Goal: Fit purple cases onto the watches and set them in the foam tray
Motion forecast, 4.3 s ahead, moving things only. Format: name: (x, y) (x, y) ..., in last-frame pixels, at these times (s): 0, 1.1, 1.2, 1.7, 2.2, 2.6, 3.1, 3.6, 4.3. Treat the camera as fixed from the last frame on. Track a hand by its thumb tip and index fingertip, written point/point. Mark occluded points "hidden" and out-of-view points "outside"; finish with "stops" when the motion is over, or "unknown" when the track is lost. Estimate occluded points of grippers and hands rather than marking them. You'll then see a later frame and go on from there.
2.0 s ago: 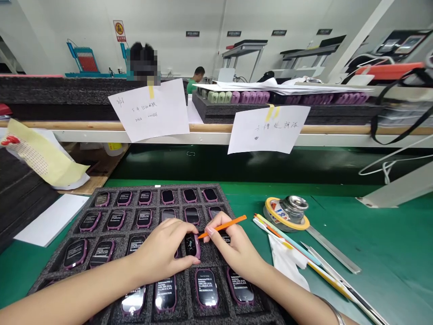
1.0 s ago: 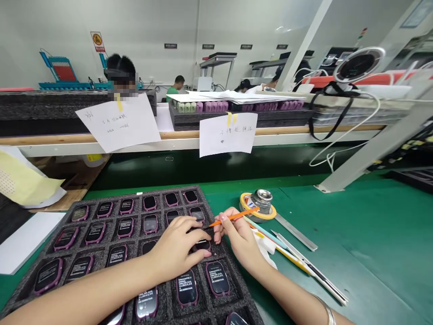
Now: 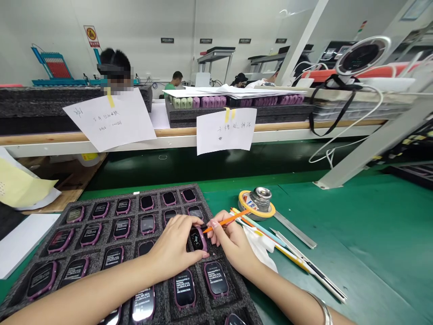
orange plastic pry stick: (227, 221) (220, 208) (213, 204) (176, 226) (172, 244) (171, 247) (210, 228) (209, 234) (206, 246)
black foam compartment tray: (134, 267) (130, 254) (130, 253) stops
purple-cased smartwatch: (197, 239) (194, 221) stops
purple-cased smartwatch: (143, 303) (143, 303) (143, 303) (130, 270) (127, 267) (128, 267) hidden hidden (146, 262)
purple-cased smartwatch: (184, 288) (184, 288) (184, 288) (184, 288) (184, 288) (184, 288) (184, 288) (170, 260) (168, 257)
right hand: (211, 219)/(211, 228) (204, 203)/(201, 208) (195, 201)/(194, 206) (156, 230)/(160, 235) (156, 248)/(160, 250) (154, 251)/(157, 256) (193, 224)/(194, 228) (192, 233)/(188, 235) (188, 246)/(187, 253)

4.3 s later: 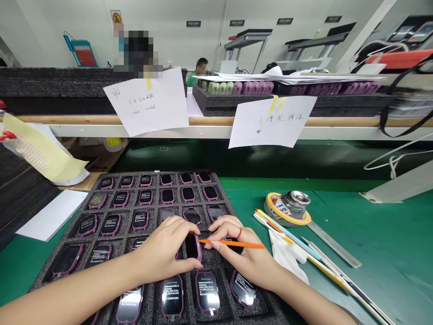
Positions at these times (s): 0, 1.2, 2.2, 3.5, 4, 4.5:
orange plastic pry stick: (231, 243) (258, 222) (271, 219) (274, 257) (264, 260) (233, 264)
purple-cased smartwatch: (243, 288) (243, 288) (241, 279) (238, 283) (242, 284) (242, 284)
purple-cased smartwatch: (208, 291) (208, 291) hidden hidden (200, 292) (198, 296)
left hand: (199, 264)/(199, 237) (228, 255)/(230, 244) outside/(252, 297) (244, 316)/(230, 285) (197, 306)/(209, 292) (196, 308)/(203, 284)
right hand: (212, 240)/(210, 246) (241, 218)/(242, 226) (251, 214)/(250, 222) (255, 255)/(254, 267) (241, 255)/(238, 263) (211, 266)/(215, 277)

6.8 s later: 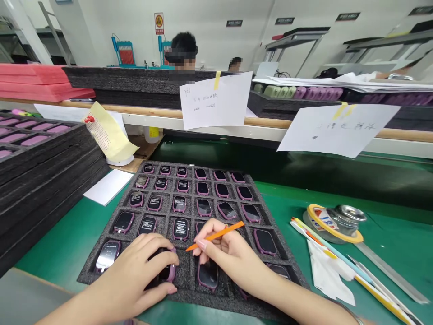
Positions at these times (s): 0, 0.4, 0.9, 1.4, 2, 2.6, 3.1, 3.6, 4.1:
orange plastic pry stick: (215, 236) (199, 243) (199, 245) (192, 238) (162, 240) (158, 236) (135, 245) (133, 246) (146, 207)
purple-cased smartwatch: (108, 255) (108, 255) (108, 255) hidden hidden (105, 258) (101, 261) (103, 259) (107, 266)
purple-cased smartwatch: (124, 221) (124, 221) (124, 221) (124, 221) (124, 221) (124, 221) (124, 221) (124, 221) (115, 227)
left hand: (169, 283)/(177, 267) (170, 282)/(173, 265) (170, 283)/(167, 260) (139, 281)/(144, 266) (138, 280)/(137, 251) (111, 270)/(115, 262) (105, 273)/(109, 258) (105, 251)/(115, 235) (123, 232)/(128, 223)
right hand: (195, 236)/(200, 241) (178, 243)/(184, 251) (178, 247)/(185, 255) (169, 241)/(179, 248) (140, 244)/(149, 252) (137, 242)/(142, 247) (116, 250)/(120, 253) (116, 248)/(120, 253) (132, 209)/(137, 211)

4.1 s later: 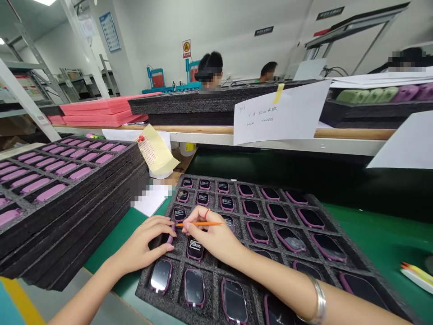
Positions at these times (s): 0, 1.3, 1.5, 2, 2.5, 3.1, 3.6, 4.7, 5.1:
orange plastic pry stick: (198, 224) (224, 221) (229, 229) (224, 232) (249, 221) (272, 236) (271, 240) (270, 225) (251, 206)
purple-cased smartwatch: (234, 254) (234, 254) (234, 254) (234, 254) (234, 254) (234, 254) (226, 248) (230, 252) (230, 252)
left hand: (172, 246)/(176, 237) (203, 266)/(206, 253) (199, 259)/(202, 249) (197, 257)/(196, 234) (216, 257)/(218, 247) (232, 267)/(236, 254) (229, 264)/(232, 250) (232, 234)/(234, 222) (231, 233)/(232, 222)
right hand: (185, 225)/(189, 227) (208, 220)/(212, 222) (212, 228)/(216, 232) (208, 233)/(213, 238) (229, 222)/(235, 224) (249, 231)/(254, 236) (248, 237)/(255, 243) (246, 217)/(250, 223) (234, 199)/(232, 206)

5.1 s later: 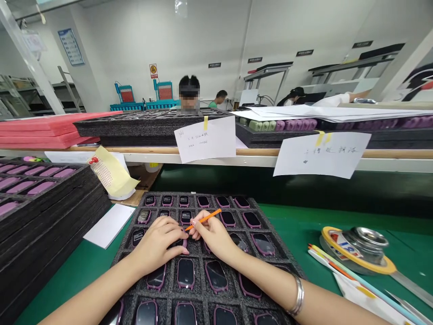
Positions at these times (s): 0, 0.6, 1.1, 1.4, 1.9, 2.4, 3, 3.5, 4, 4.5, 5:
orange plastic pry stick: (203, 220) (203, 222) (195, 218) (179, 217) (178, 221) (176, 222) (153, 219) (153, 220) (170, 199) (161, 200) (159, 202)
purple-cased smartwatch: (139, 237) (139, 237) hidden hidden hidden (137, 242) (132, 243) (133, 239) (140, 241) stops
left hand: (187, 251)/(188, 240) (184, 244)/(180, 230) (161, 248)/(163, 240) (161, 250)/(164, 241) (160, 250)/(159, 232) (149, 241)/(146, 239) (137, 248)/(138, 239) (136, 239)/(136, 230) (151, 221)/(151, 219) (149, 222)/(149, 217) (147, 219)/(145, 207)
right hand: (188, 216)/(188, 223) (187, 222)/(193, 228) (179, 216)/(184, 223) (164, 216)/(164, 220) (163, 223)/(168, 228) (162, 223)/(167, 229) (138, 220)/(139, 223) (138, 223)/(139, 226) (153, 200)/(152, 201) (147, 201)/(147, 201) (146, 204)/(147, 204)

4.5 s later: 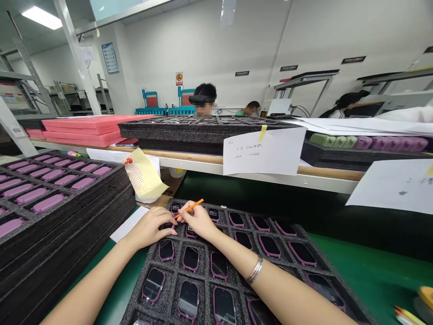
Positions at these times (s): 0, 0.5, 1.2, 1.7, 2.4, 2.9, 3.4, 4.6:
orange plastic pry stick: (189, 209) (188, 211) (214, 212) (212, 216) (214, 220) (241, 211) (237, 216) (237, 215)
left hand: (178, 232)/(177, 226) (175, 228)/(172, 214) (199, 240)/(201, 233) (197, 238)/(197, 229) (197, 235)/(194, 218) (230, 245)/(228, 237) (224, 242)/(223, 235) (222, 218)/(224, 209)
right hand: (175, 208)/(174, 207) (175, 211)/(174, 211) (201, 209)/(198, 208) (199, 214)/(197, 214) (203, 217)/(201, 217) (226, 206)/(222, 205) (222, 212)/(218, 212) (221, 211)/(218, 211)

